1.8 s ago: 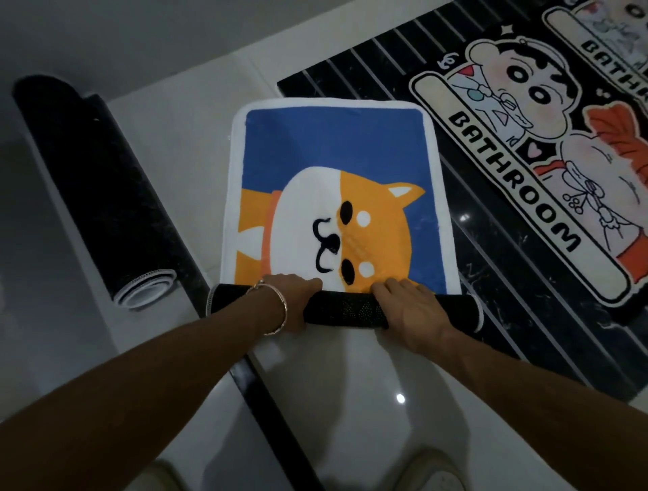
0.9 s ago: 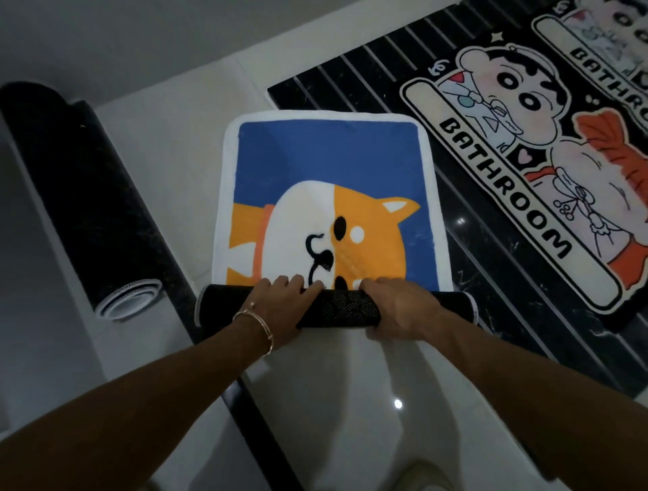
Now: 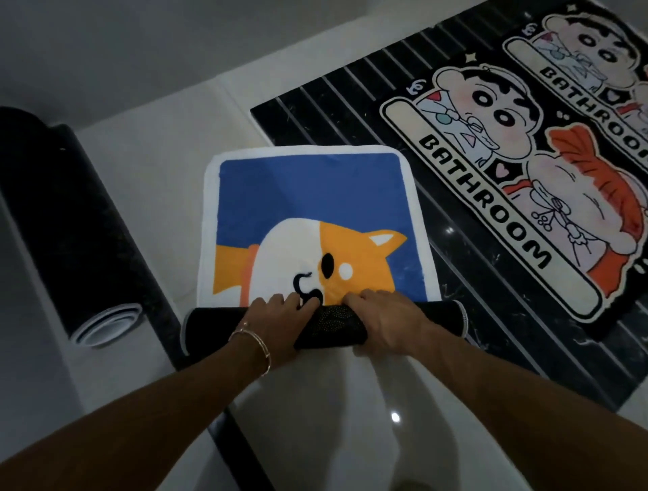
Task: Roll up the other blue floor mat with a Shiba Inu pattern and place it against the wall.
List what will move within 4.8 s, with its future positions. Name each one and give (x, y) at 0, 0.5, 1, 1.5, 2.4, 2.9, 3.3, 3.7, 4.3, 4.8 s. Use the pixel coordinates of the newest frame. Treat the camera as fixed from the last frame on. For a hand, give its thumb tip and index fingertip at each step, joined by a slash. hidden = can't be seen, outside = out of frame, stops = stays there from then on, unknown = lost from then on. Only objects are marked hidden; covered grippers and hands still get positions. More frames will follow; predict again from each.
blue Shiba Inu floor mat: (316, 251) (310, 259) (307, 252) (309, 251) (325, 256) (317, 267) (317, 273) (325, 288) (328, 300) (324, 293)
left hand: (292, 352)/(309, 298) (310, 348)/(313, 294) (308, 340)/(321, 284) (301, 335)/(321, 280) (298, 323)/(311, 285) (304, 344)/(315, 285) (307, 342)/(314, 297) (319, 362)/(325, 301) (325, 372)/(319, 318) (320, 355)/(327, 289)
right hand: (354, 343)/(347, 304) (368, 346)/(348, 319) (364, 330)/(343, 294) (364, 331)/(347, 294) (346, 338)/(340, 286) (344, 348)/(329, 300) (344, 349)/(326, 292) (343, 362)/(327, 303) (350, 371)/(329, 316) (339, 354)/(325, 298)

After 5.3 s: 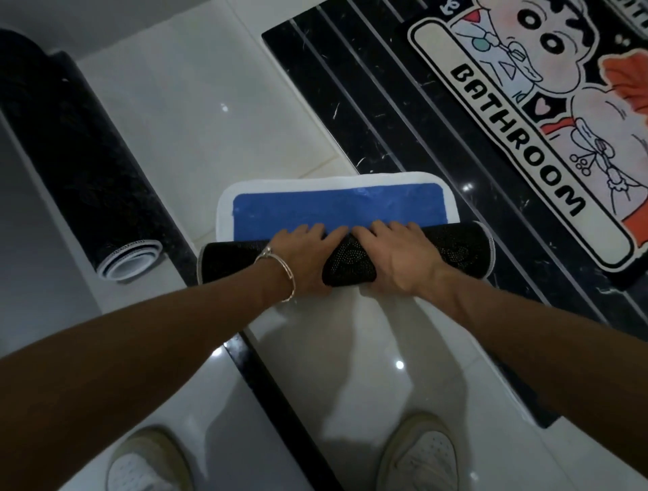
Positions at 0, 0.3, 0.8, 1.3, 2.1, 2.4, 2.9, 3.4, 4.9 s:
blue Shiba Inu floor mat: (344, 238) (341, 244) (344, 246) (342, 243) (341, 245) (339, 244) (331, 161) outside (193, 55)
left hand: (333, 281)/(343, 224) (329, 278)/(333, 240) (324, 273)/(332, 226) (323, 264)/(332, 211) (325, 265)/(340, 201) (314, 260)/(335, 199) (319, 136)/(294, 90) (353, 25)/(305, 24) (292, 159)/(254, 129)
right hand: (361, 283)/(352, 233) (356, 284)/(352, 229) (361, 280)/(355, 225) (359, 275)/(355, 214) (358, 275)/(365, 227) (358, 271)/(363, 236) (324, 198)/(335, 192) (281, 80)/(291, 61) (240, 106)/(248, 74)

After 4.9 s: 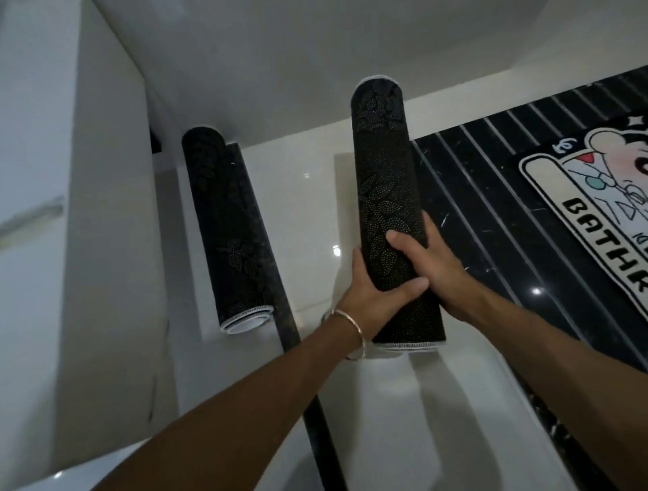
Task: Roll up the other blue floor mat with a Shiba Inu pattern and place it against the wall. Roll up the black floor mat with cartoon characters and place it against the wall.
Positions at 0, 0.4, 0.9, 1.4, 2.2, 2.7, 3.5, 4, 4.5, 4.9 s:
blue Shiba Inu floor mat: (393, 213) (327, 199) (284, 210) (272, 211) (274, 216) (285, 163) stops
left hand: (431, 287)/(386, 243) (357, 238)/(322, 214) (316, 256)/(278, 234) (297, 260)/(267, 238) (299, 266)/(277, 254) (312, 86)/(292, 86) unknown
right hand: (388, 230)/(396, 205) (323, 205)/(325, 190) (282, 225)/(286, 209) (270, 224)/(275, 213) (290, 232)/(291, 224) (374, 17)/(371, 43) unknown

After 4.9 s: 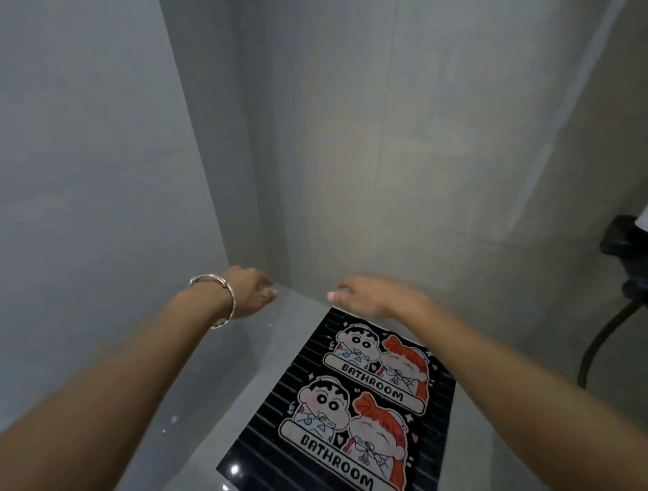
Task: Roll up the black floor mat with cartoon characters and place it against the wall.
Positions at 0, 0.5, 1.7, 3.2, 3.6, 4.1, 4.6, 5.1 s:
black cartoon BATHROOM floor mat: (346, 433) (346, 433) (346, 433) (339, 439) (338, 442) (331, 438) (322, 429) (319, 433)
left hand: (276, 289)/(272, 280) (295, 260)/(292, 260) (352, 417)/(350, 412) outside outside outside/(391, 490) (352, 476)/(349, 475) (350, 462)/(338, 453)
right hand: (326, 293)/(337, 282) (328, 269)/(339, 260) (366, 432)/(369, 431) (394, 429)/(410, 421) (399, 427)/(414, 423) (398, 429)/(402, 431) (375, 424)/(376, 426) (362, 433)/(365, 432)

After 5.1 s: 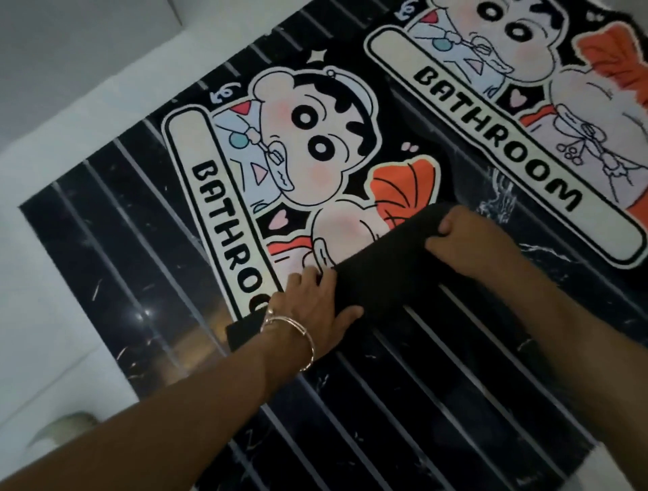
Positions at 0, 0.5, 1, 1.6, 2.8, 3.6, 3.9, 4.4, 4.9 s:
black cartoon BATHROOM floor mat: (304, 202) (322, 212) (316, 229) (313, 242) (310, 243) (316, 247) (316, 248) (322, 247) (327, 250)
left hand: (361, 303)/(334, 265) (382, 341)/(366, 295) (338, 373)/(348, 335) (320, 376)/(319, 362) (319, 371)/(322, 349) (324, 357)/(322, 336) (314, 357)/(310, 334) (325, 363)/(325, 340) (331, 366)/(332, 338)
right hand: (427, 242)/(439, 243) (378, 306)/(369, 289) (393, 380)/(400, 361) (371, 387)/(384, 379) (364, 371)/(357, 353) (367, 358)/(364, 344) (370, 355)/(364, 340) (372, 364)/(364, 342) (369, 366)/(369, 350)

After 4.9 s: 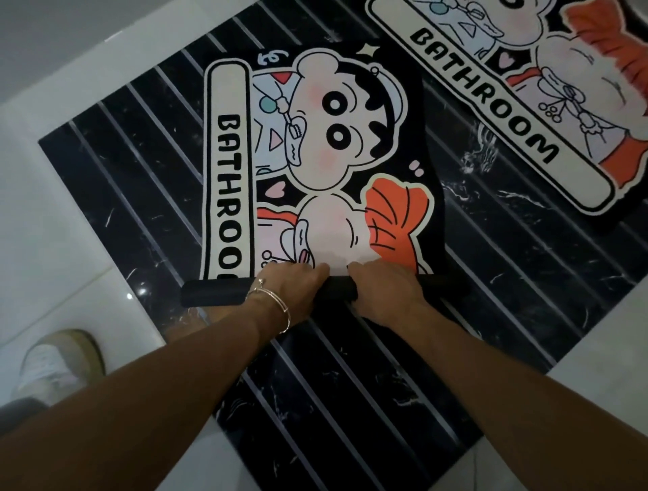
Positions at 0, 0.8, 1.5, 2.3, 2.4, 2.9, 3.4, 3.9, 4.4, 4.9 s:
black cartoon BATHROOM floor mat: (319, 182) (327, 189) (334, 191) (338, 196) (336, 195) (345, 199) (343, 199) (347, 194) (341, 216) (339, 203)
left hand: (318, 290)/(320, 268) (320, 296)/(325, 271) (326, 293)/(328, 274) (324, 289)/(328, 265) (323, 288)/(333, 259) (324, 278)/(333, 253) (312, 285)/(322, 260) (326, 276)/(334, 255) (323, 297)/(339, 270) (319, 285)/(335, 257)
right hand: (352, 292)/(353, 279) (353, 303)/(353, 290) (359, 295)/(360, 276) (357, 295)/(361, 274) (357, 301)/(361, 284) (353, 299)/(357, 280) (342, 296)/(347, 270) (347, 284)/(349, 257) (350, 326)/(352, 294) (343, 303)/(347, 277)

